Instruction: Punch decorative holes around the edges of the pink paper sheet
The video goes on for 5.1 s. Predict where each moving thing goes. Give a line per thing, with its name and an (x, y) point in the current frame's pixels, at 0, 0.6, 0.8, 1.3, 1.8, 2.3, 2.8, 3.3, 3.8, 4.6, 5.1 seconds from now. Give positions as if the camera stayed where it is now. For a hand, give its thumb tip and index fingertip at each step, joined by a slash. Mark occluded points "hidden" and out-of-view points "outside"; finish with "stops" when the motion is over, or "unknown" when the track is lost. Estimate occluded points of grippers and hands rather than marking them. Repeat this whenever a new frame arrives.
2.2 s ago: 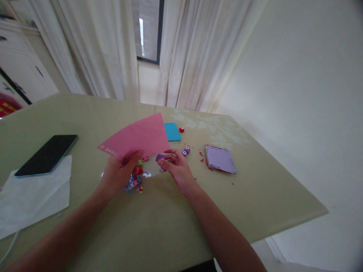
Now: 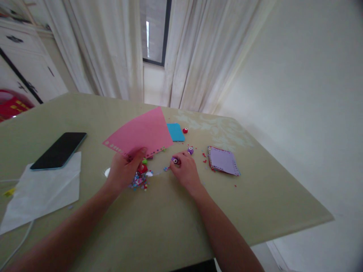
pink paper sheet: (142, 134) (129, 126) (131, 128) (133, 130) (142, 134) (151, 140) (155, 142) (145, 137) (131, 125) (133, 128) (142, 136)
purple craft punch: (176, 161) (185, 160) stops
red craft punch: (142, 169) (151, 168) (160, 165) (162, 163) (170, 155) (173, 154) (173, 155) (172, 156) (178, 159) hidden hidden
green craft punch: (145, 162) (145, 162) (145, 162) (145, 162) (145, 162) (145, 162) (145, 162) (145, 162) (145, 162) (164, 152) (170, 149)
left hand: (146, 149)/(140, 162) (137, 143)/(132, 160) (139, 144)/(134, 160) (140, 146)/(135, 161) (146, 149)/(139, 163) (151, 154)/(142, 170) (152, 155)/(145, 168) (148, 151)/(142, 165) (137, 143)/(132, 159) (137, 144)/(133, 159) (144, 149)/(137, 164)
right hand: (173, 161)/(171, 160) (149, 173)/(145, 168) (156, 168)/(155, 160) (153, 166)/(159, 158) (163, 156)/(167, 155) (168, 153)/(168, 159) (170, 152)/(169, 157) (164, 158)/(169, 158) (176, 159)/(170, 151) (161, 155)/(170, 153) (164, 154)/(172, 149)

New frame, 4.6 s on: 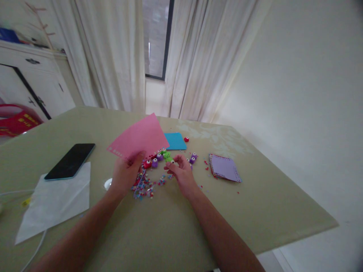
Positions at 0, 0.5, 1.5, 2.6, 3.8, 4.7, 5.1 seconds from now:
pink paper sheet: (141, 139) (149, 145) (153, 147) (147, 144) (147, 149) (148, 141) (151, 142)
green craft punch: (170, 160) (176, 157) (177, 157) (181, 158) hidden (178, 164) (178, 164)
purple craft punch: (155, 163) (155, 163) (155, 163) (155, 163) (169, 161) (159, 168) (159, 170)
left hand: (144, 153)/(140, 167) (151, 158)/(144, 172) (153, 161)/(147, 174) (152, 158)/(146, 171) (139, 149)/(136, 149) (147, 154)/(137, 145) (148, 155)/(139, 147)
right hand: (166, 164)/(174, 162) (170, 162)/(176, 157) (176, 156)/(175, 155) (175, 158)/(178, 154) (166, 159)/(167, 159) (151, 173)/(159, 164) (149, 176)/(156, 168)

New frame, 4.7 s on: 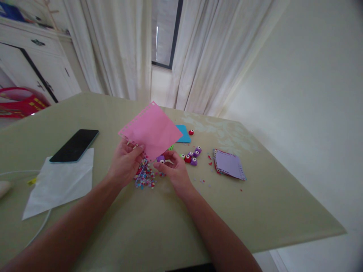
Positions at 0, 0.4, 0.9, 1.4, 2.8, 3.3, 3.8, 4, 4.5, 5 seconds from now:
pink paper sheet: (151, 131) (154, 131) (154, 131) (157, 134) (164, 135) (163, 135) (157, 131) (151, 127) (141, 123) (139, 121)
purple craft punch: (161, 159) (161, 161) (164, 160) (166, 159) (159, 159) (159, 160) (160, 160) (169, 158) (180, 157) (191, 155)
red craft punch: hidden hidden hidden hidden hidden hidden hidden hidden (149, 154) (157, 159)
left hand: (150, 144)/(139, 134) (151, 145)/(142, 136) (153, 145)/(144, 139) (153, 145)/(145, 138) (159, 150)/(159, 152) (159, 149)/(158, 154) (154, 146)/(154, 148) (149, 141)/(149, 142) (145, 138)/(141, 143) (147, 140)/(144, 141)
right hand: (153, 164)/(162, 155) (151, 166)/(159, 159) (154, 162)/(164, 155) (156, 161)/(165, 153) (159, 157)/(158, 162) (157, 158)/(157, 162) (156, 161)/(159, 160) (165, 160)/(166, 155) (174, 156)/(171, 146) (157, 161)/(155, 156)

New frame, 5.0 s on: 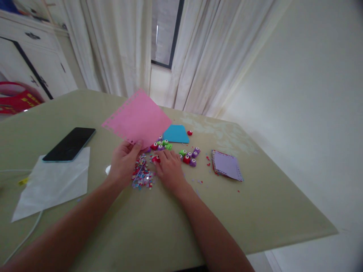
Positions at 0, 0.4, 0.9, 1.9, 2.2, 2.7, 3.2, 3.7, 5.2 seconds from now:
pink paper sheet: (138, 120) (142, 122) (154, 127) (155, 129) (154, 129) (153, 128) (159, 130) (160, 133) (163, 143)
red craft punch: (155, 159) (164, 155) (162, 157) (162, 158) (162, 157) (162, 157) (165, 155) (163, 158) (161, 159)
left hand: (145, 140)/(143, 141) (148, 142)/(145, 142) (158, 149)/(155, 146) (158, 149)/(155, 146) (158, 149)/(156, 146) (158, 149)/(155, 146) (159, 151)/(158, 149) (162, 154)/(160, 153) (163, 156)/(163, 154)
right hand: (155, 161)/(153, 156) (160, 158)/(165, 149) (162, 155)/(162, 156) (159, 157)/(159, 157) (158, 158)/(158, 156) (156, 159)/(157, 156) (163, 156)/(164, 154) (164, 154)/(162, 158) (158, 156)/(158, 161)

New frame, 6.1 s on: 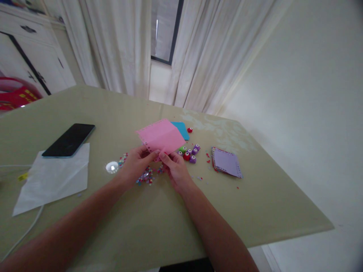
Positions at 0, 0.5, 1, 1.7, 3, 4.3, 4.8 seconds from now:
pink paper sheet: (162, 136) (156, 135) (142, 123) (152, 125) (158, 129) (161, 129) (161, 131)
red craft punch: (162, 153) (167, 153) (172, 155) hidden hidden hidden hidden
left hand: (164, 151)/(162, 149) (159, 147)/(158, 143) (141, 138)/(139, 139) (151, 142)/(150, 138) (160, 147)/(157, 145) (160, 150)/(159, 147) (160, 150)/(160, 147)
right hand: (159, 152)/(158, 156) (166, 149)/(166, 149) (170, 155)/(168, 154) (160, 154)/(163, 149) (157, 149)/(158, 152) (161, 147)/(161, 153) (160, 147)/(159, 154)

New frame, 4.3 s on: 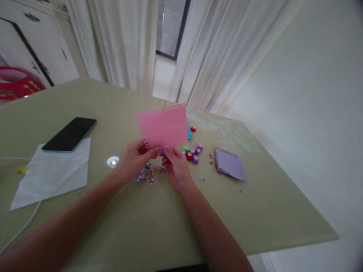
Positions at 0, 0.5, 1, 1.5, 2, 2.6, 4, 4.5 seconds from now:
pink paper sheet: (164, 128) (165, 129) (164, 129) (154, 120) (138, 112) (143, 115) (157, 122) (158, 123)
purple craft punch: (164, 152) (165, 151) (164, 153) (175, 154) hidden hidden hidden hidden
purple craft punch: (148, 144) (148, 144) (148, 144) (148, 144) (148, 144) (161, 149) (169, 149) (168, 149)
left hand: (163, 149)/(161, 147) (162, 150)/(162, 146) (162, 150)/(162, 148) (155, 140)/(154, 138) (142, 132)/(142, 134) (145, 134)/(143, 138) (160, 145)/(155, 144) (161, 147)/(158, 144)
right hand: (165, 146)/(164, 153) (163, 147)/(162, 154) (162, 148)/(161, 153) (170, 152)/(169, 150) (159, 150)/(157, 139) (157, 149)/(158, 142) (158, 149)/(169, 145) (157, 150)/(168, 146)

